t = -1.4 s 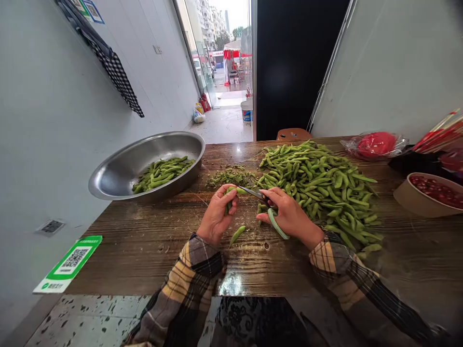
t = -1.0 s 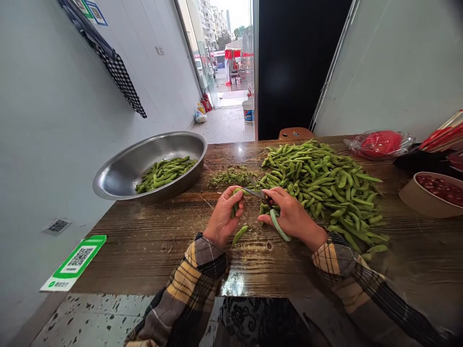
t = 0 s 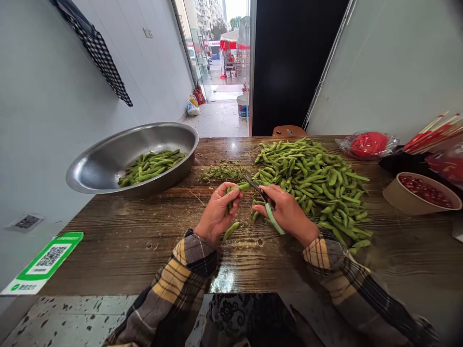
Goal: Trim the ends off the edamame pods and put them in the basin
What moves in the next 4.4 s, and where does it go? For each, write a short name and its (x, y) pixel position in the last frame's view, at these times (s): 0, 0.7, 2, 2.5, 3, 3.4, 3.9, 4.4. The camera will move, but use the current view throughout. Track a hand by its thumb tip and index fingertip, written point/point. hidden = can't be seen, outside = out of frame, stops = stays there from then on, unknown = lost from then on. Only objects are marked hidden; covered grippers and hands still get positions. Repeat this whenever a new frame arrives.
small handful of edamame pods: (237, 191) (221, 193) hidden hidden hidden (221, 202) (232, 206) (229, 213)
green edamame pod: (231, 229) (231, 229) (235, 190) (233, 198) (236, 196) (230, 187) (235, 190) (236, 191)
left hand: (241, 191)/(235, 190) (234, 195)/(229, 196) (249, 193)/(248, 189) (250, 200)/(249, 198) (251, 201)/(249, 199) (233, 184)/(227, 186) (242, 187)/(238, 190) (245, 189)/(239, 193)

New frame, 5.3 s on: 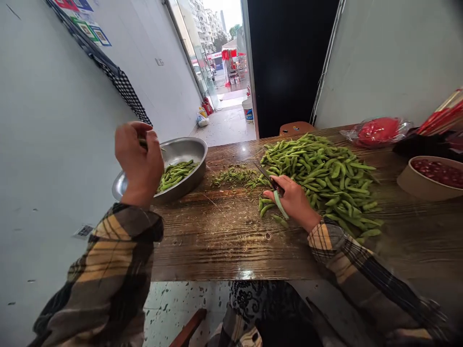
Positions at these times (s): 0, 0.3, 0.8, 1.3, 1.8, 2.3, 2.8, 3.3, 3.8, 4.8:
scissors with mint green handles: (273, 184) (284, 178) (279, 186) (271, 188) (270, 189) (266, 195) (267, 196) (264, 194) (263, 196) (267, 193)
green edamame pod: hidden hidden (258, 197) (248, 188) (241, 187) (244, 189) (234, 186) (241, 188) (241, 189) (236, 184)
left hand: (161, 141)/(154, 130) (228, 183)/(226, 184) (256, 202)/(256, 202) (254, 193)/(254, 190) (246, 187)/(248, 185) (252, 190)/(253, 192) (242, 184)/(243, 182) (251, 189)/(251, 191) (253, 191)/(253, 192) (241, 185)/(239, 183)
right hand: (266, 192)/(267, 178) (272, 182)/(275, 171) (268, 184)/(270, 174) (263, 193)/(264, 181) (262, 197)/(262, 183) (259, 207)/(258, 190) (259, 205)/(258, 190) (260, 205)/(258, 189) (258, 211)/(256, 190) (262, 205)/(261, 187)

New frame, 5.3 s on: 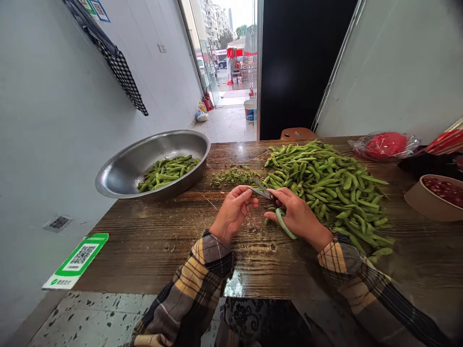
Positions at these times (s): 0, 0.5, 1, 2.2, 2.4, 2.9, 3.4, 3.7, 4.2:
scissors with mint green handles: (275, 200) (277, 201) (288, 191) (274, 197) (276, 199) (275, 199) (275, 198) (280, 197) (275, 200)
green edamame pod: hidden hidden (276, 207) (251, 195) (251, 196) (250, 191) (244, 186) (247, 185) (252, 190)
left hand: (254, 192)/(252, 190) (254, 191)/(251, 190) (274, 212)/(270, 212) (264, 196)/(264, 196) (263, 198)/(262, 198) (257, 195)/(253, 196) (249, 189)/(243, 185) (247, 188)/(242, 184) (255, 193)/(251, 188)
right hand: (267, 214)/(266, 191) (269, 210)/(269, 194) (277, 197)/(279, 182) (267, 213)/(266, 188) (268, 212)/(267, 191) (269, 210)/(268, 191) (267, 212)/(267, 188) (267, 211)/(269, 186) (265, 211)/(266, 193)

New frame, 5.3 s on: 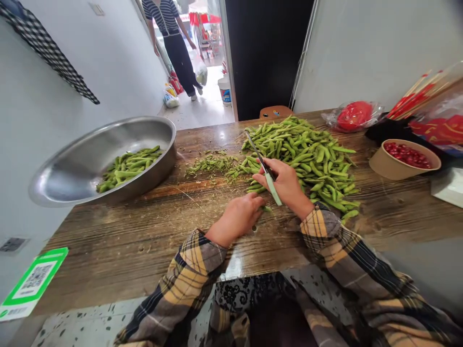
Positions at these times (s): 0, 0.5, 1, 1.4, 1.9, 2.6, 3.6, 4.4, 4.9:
scissors with mint green handles: (265, 171) (251, 183) (252, 187) (252, 187) (252, 182) (252, 182) (272, 162) (253, 180) (251, 184)
green edamame pod: (263, 205) (222, 184) (225, 186) (219, 183) (214, 180) (220, 178) hidden hidden hidden
green edamame pod: hidden hidden hidden hidden hidden hidden (258, 187) (224, 180) (225, 186)
left hand: (265, 212)/(266, 209) (237, 182)/(236, 178) (241, 184)/(242, 180) (234, 181)/(232, 180) (225, 177)/(219, 176) (228, 178)/(223, 178) (257, 193)/(257, 190) (236, 180)/(235, 180) (241, 183)/(239, 187)
right hand: (254, 175)/(255, 163) (246, 197)/(243, 177) (245, 202)/(240, 180) (247, 198)/(242, 181) (244, 199)/(242, 172) (245, 197)/(243, 174) (261, 166)/(263, 153) (248, 193)/(245, 172) (245, 203)/(240, 177)

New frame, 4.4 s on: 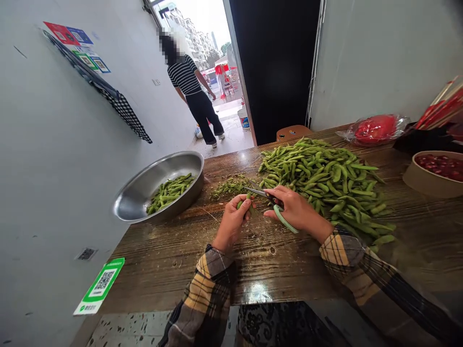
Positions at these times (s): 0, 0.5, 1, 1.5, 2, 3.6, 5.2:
scissors with mint green handles: (271, 200) (269, 204) (270, 204) (271, 206) (274, 200) (278, 189) (306, 174)
green edamame pod: (244, 200) (245, 206) (244, 206) (243, 206) (244, 197) (196, 182) hidden
left hand: (254, 200)/(254, 200) (259, 203)/(258, 207) (257, 204)/(257, 206) (255, 205)/(255, 207) (242, 198)/(240, 197) (208, 182)/(205, 182) (285, 233)/(287, 229)
right hand: (266, 213)/(263, 193) (264, 222)/(258, 197) (267, 218)/(263, 202) (269, 220)/(265, 204) (267, 216)/(264, 191) (272, 199)/(273, 183) (293, 174)/(294, 165)

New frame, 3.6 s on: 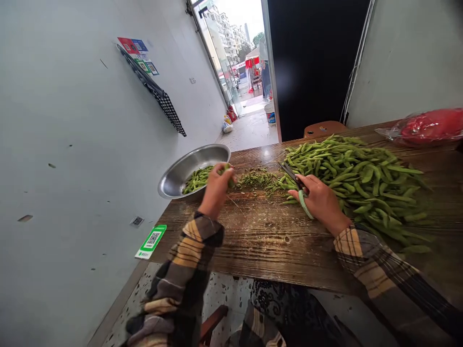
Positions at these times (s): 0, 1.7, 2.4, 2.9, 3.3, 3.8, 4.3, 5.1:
scissors with mint green handles: (298, 183) (329, 170) (319, 176) (307, 182) (292, 194) (286, 198) (286, 198) (289, 202)
green edamame pod: hidden hidden (304, 207) (271, 193) (264, 192) (267, 193) (264, 197) (264, 200)
left hand: (234, 170)/(232, 170) (301, 224)/(304, 221) (306, 214)/(302, 208) (276, 196)/(275, 199) (270, 193)/(267, 195) (274, 197)/(275, 197) (273, 198)/(277, 198) (273, 204)/(276, 203)
right hand: (291, 191)/(294, 176) (315, 169)/(318, 161) (306, 178)/(309, 166) (295, 185)/(297, 173) (284, 203)/(283, 187) (279, 212)/(277, 193) (280, 212)/(277, 193) (286, 213)/(281, 200)

